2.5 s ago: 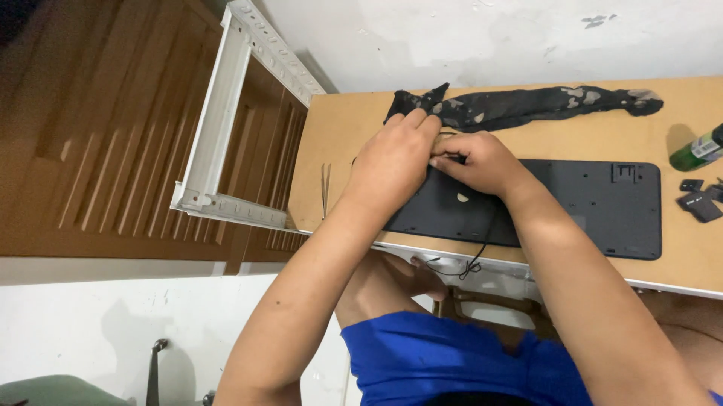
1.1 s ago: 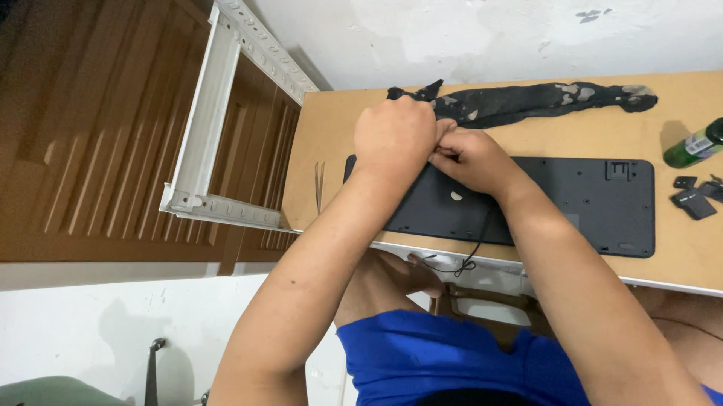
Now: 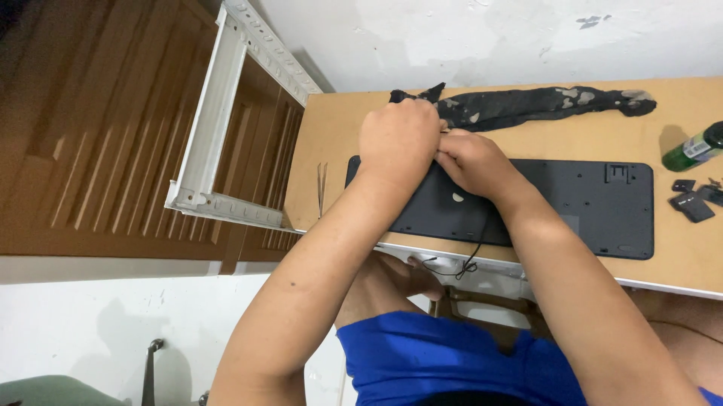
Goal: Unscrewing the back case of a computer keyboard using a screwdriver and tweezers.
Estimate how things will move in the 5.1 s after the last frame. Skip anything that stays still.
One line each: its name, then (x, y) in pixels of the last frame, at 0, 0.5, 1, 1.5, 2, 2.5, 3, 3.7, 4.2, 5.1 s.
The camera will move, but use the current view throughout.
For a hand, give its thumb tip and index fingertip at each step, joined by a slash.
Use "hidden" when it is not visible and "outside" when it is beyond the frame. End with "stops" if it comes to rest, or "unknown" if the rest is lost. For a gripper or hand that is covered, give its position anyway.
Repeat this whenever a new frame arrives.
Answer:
green-handled screwdriver: hidden hidden (387, 144) (394, 290) (395, 286) (410, 282) (381, 281) (362, 226) (382, 221) hidden
left hand: (422, 121)/(416, 129) (420, 121)/(417, 123) (373, 128)/(350, 162) (368, 283)/(372, 309) (368, 282)/(376, 300) (385, 275)/(386, 299) (375, 283)/(376, 282) (357, 231)/(345, 211) (382, 230)/(366, 201) (377, 240)/(388, 230)
right hand: (433, 153)/(444, 163) (420, 153)/(439, 163) (428, 161)/(436, 161) (440, 131)/(444, 134) (631, 205)/(628, 193) outside (616, 254)/(628, 236) (411, 241)/(400, 215) (411, 236)/(400, 215) (420, 240)/(404, 220)

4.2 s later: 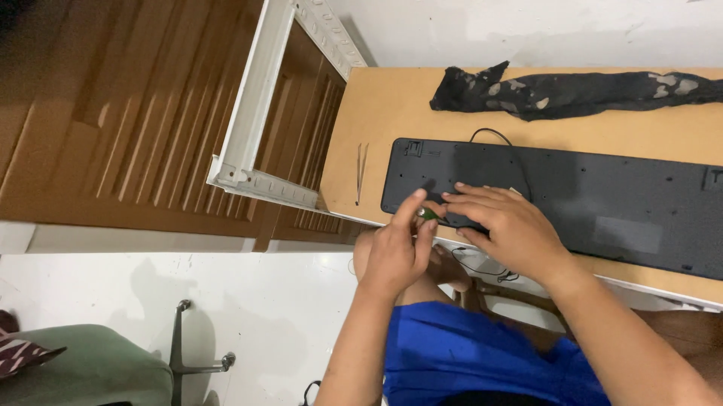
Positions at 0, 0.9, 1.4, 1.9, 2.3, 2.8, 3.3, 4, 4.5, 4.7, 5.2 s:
left hand: (428, 223)/(415, 191) (426, 236)/(438, 226) (444, 226)/(418, 237) (452, 212)/(421, 236) (441, 230)/(435, 212) (435, 225)/(429, 228) (427, 225)/(423, 226) (421, 220)/(421, 220) (445, 218)/(428, 215) (442, 218)/(419, 218) (426, 214)/(387, 230)
right hand: (457, 231)/(446, 207) (465, 235)/(449, 213) (465, 235)/(449, 214) (441, 242)/(444, 231) (439, 222)/(437, 217) (441, 239)/(440, 219) (452, 222)/(428, 218) (445, 231)/(422, 205) (452, 228)/(435, 212) (451, 227)/(455, 221) (449, 224)/(453, 224)

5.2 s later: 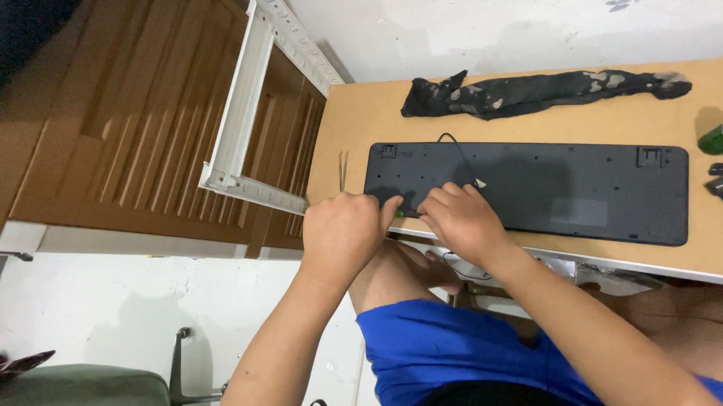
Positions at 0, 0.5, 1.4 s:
green-handled screwdriver: (401, 213) (368, 203) (431, 281)
left hand: (396, 204)/(364, 222) (344, 197)/(327, 231) (409, 276)/(407, 298)
right hand: (423, 217)/(428, 218) (420, 220)/(429, 217) (474, 214)/(472, 215)

